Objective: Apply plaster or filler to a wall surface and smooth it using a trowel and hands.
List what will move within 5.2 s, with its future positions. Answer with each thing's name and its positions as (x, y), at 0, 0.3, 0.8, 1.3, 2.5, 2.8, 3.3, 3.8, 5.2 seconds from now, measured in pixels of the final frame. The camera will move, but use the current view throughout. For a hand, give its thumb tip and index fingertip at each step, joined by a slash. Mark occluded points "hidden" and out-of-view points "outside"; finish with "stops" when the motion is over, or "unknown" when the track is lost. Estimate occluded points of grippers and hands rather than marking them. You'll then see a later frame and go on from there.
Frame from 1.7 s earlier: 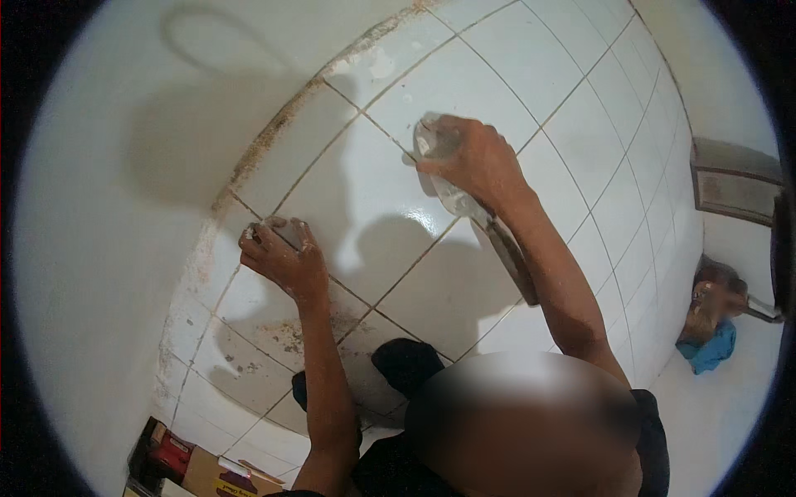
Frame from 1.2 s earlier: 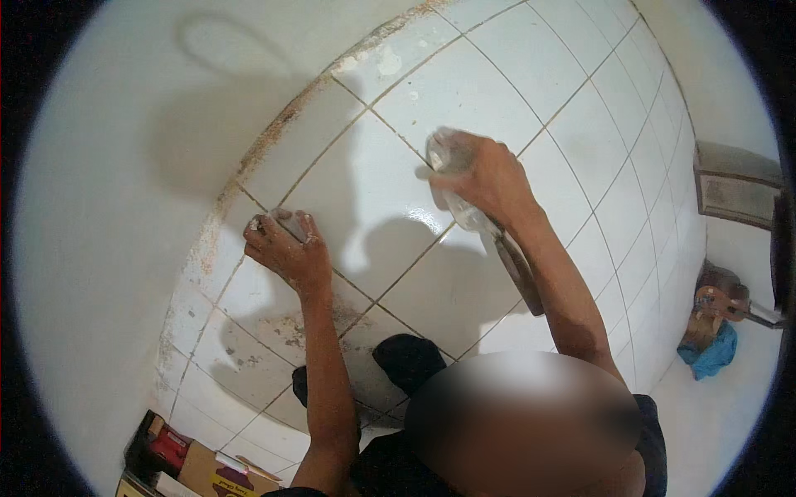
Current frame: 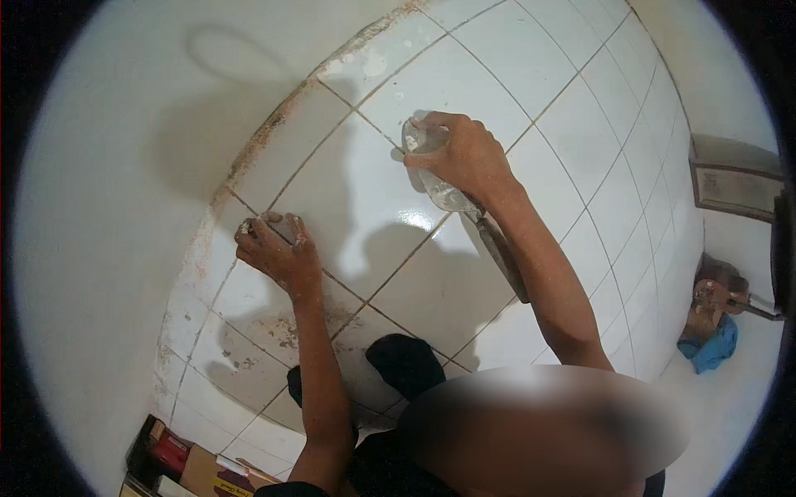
metal trowel with wooden handle: (460, 203) (466, 216) (465, 200) (466, 210) (482, 217) (483, 217) (484, 211) (474, 206) (449, 168)
right hand: (410, 169)/(427, 134) (409, 174)/(429, 139) (410, 163)/(431, 132) (411, 176)/(428, 142) (434, 165)/(452, 138) (434, 166)/(453, 135) (438, 164)/(456, 130) (430, 159)/(449, 130) (387, 123)/(412, 94)

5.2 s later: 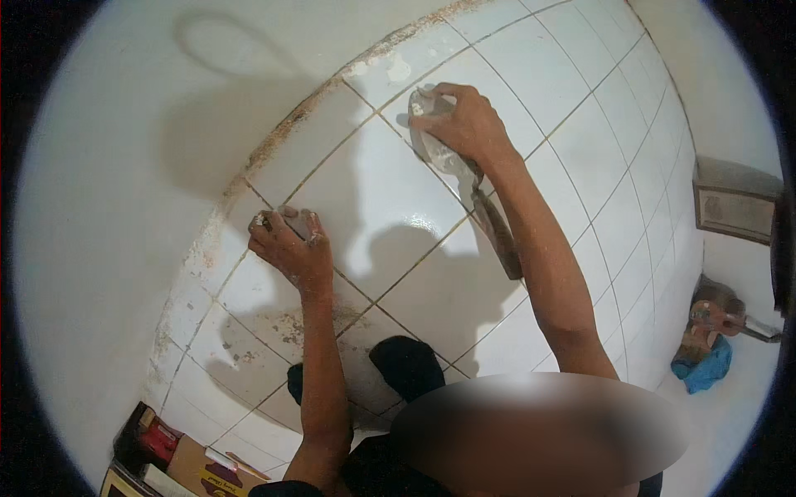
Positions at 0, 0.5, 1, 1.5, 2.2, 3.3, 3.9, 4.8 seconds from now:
metal trowel with wooden handle: (463, 176) (468, 198) (467, 191) (462, 177) (468, 183) (473, 230) (509, 181) (512, 202)
right hand: (407, 128)/(431, 103) (415, 151)/(439, 122) (411, 130)/(436, 105) (404, 131)/(431, 104) (414, 132)/(439, 105) (419, 191)/(434, 155) (467, 132)/(491, 111) (469, 144)/(490, 125)

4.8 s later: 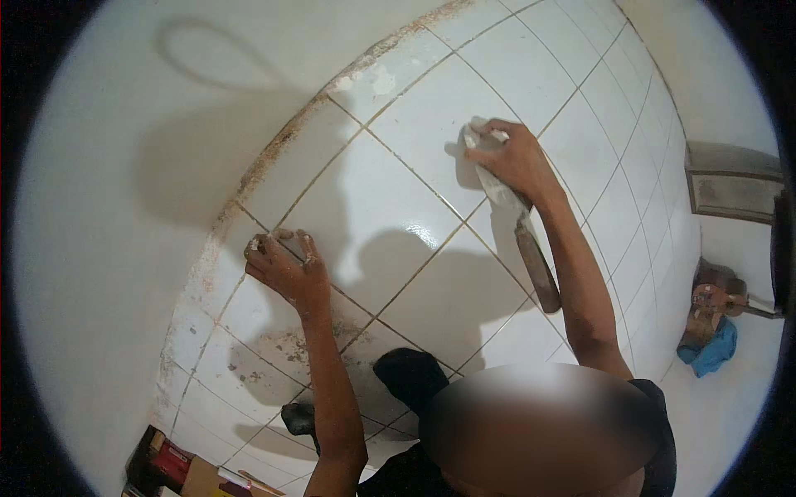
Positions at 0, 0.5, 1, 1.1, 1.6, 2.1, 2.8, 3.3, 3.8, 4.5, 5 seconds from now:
metal trowel with wooden handle: (510, 205) (509, 207) (493, 196) (490, 191) (494, 203) (494, 233) (492, 273) (413, 279) (268, 316) (239, 340) (235, 327)
left hand: (300, 233)/(285, 236) (301, 233)/(285, 234) (302, 233)/(286, 234) (301, 232)/(287, 235) (303, 232)/(287, 234) (303, 232)/(287, 236) (306, 237)/(292, 238) (423, 304)/(422, 302) (257, 336)/(285, 312) (229, 350)/(259, 338) (231, 340)/(251, 324)
right hand: (463, 149)/(483, 127) (459, 149)/(483, 128) (439, 147)/(470, 123) (438, 144)/(468, 122) (444, 151)/(473, 132) (455, 182)/(478, 158) (456, 226)/(468, 198) (511, 165)/(539, 137) (305, 259)/(314, 191) (339, 239)/(362, 180) (537, 183)/(560, 158)

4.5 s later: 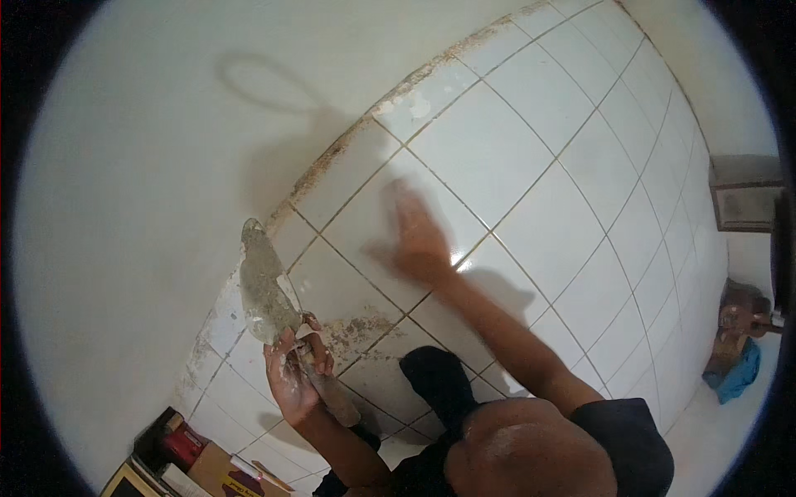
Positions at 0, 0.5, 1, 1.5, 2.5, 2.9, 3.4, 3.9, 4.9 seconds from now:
metal trowel with wooden handle: (282, 321) (280, 308) (318, 304) (513, 283) (513, 310) (507, 307) (510, 308) (506, 312) (514, 287)
left hand: (272, 328)/(300, 321) (275, 317)/(295, 307) (327, 312)/(336, 302) (531, 317)/(526, 284) (360, 231)/(345, 232) (358, 231)/(344, 235) (359, 228)/(340, 228) (360, 232)/(346, 233) (219, 333)/(217, 303)
right hand: (379, 245)/(402, 194) (557, 199)/(578, 176) (408, 324)/(396, 304) (498, 271)/(514, 216) (486, 307)/(500, 259) (481, 304)/(500, 262) (483, 298)/(502, 252) (480, 305)/(500, 257) (486, 274)/(511, 229)

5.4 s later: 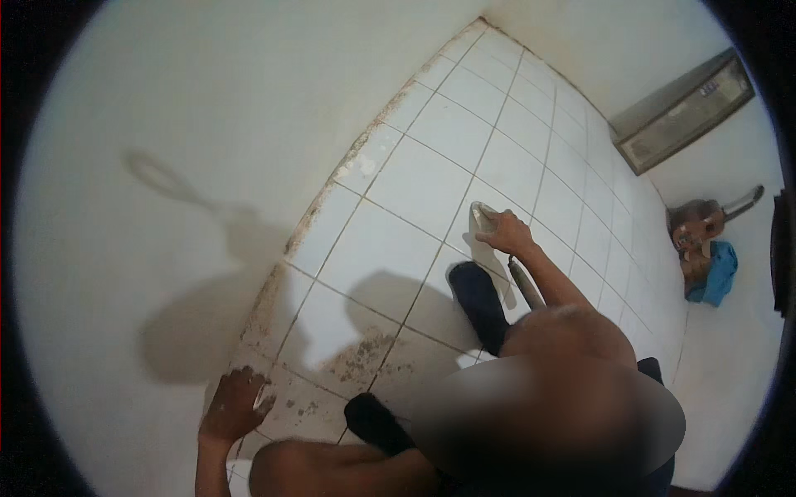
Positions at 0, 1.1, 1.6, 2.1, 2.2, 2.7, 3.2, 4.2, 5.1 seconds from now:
metal trowel with wooden handle: (502, 248) (496, 191) (491, 194) (489, 185) (487, 191) (489, 202) (480, 195) (483, 198) (478, 193)
left hand: (272, 402)/(262, 382) (333, 283)/(323, 263) (329, 282)/(321, 262) (332, 281)/(321, 261) (332, 281)/(321, 262) (330, 283)/(321, 262) (333, 283)/(322, 263) stops
right hand: (475, 241)/(483, 211) (473, 174)/(478, 156) (465, 174)/(472, 158) (463, 168)/(471, 155) (462, 174)/(470, 162) (462, 183)/(467, 168) (457, 178)/(465, 165) stops

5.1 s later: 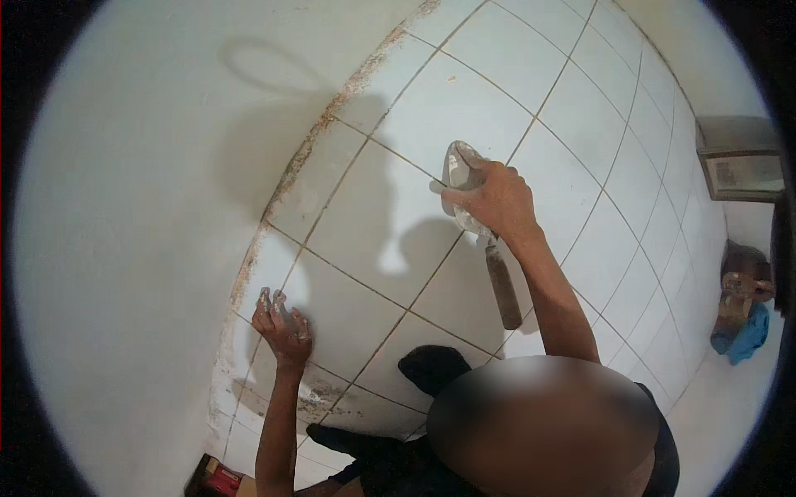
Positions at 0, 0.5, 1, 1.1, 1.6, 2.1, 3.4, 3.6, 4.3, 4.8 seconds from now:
metal trowel with wooden handle: (480, 226) (480, 242) (474, 249) (482, 258) (487, 172) (485, 150) (488, 156) (484, 172) (490, 155) (487, 171)
right hand: (443, 202)/(466, 169) (447, 219)/(465, 179) (441, 232)/(455, 190) (445, 235)/(461, 194) (444, 133)/(471, 104) (435, 112)/(467, 96) (440, 117)/(467, 97) (437, 131)/(464, 103) (436, 117)/(467, 95) (437, 126)/(468, 99)

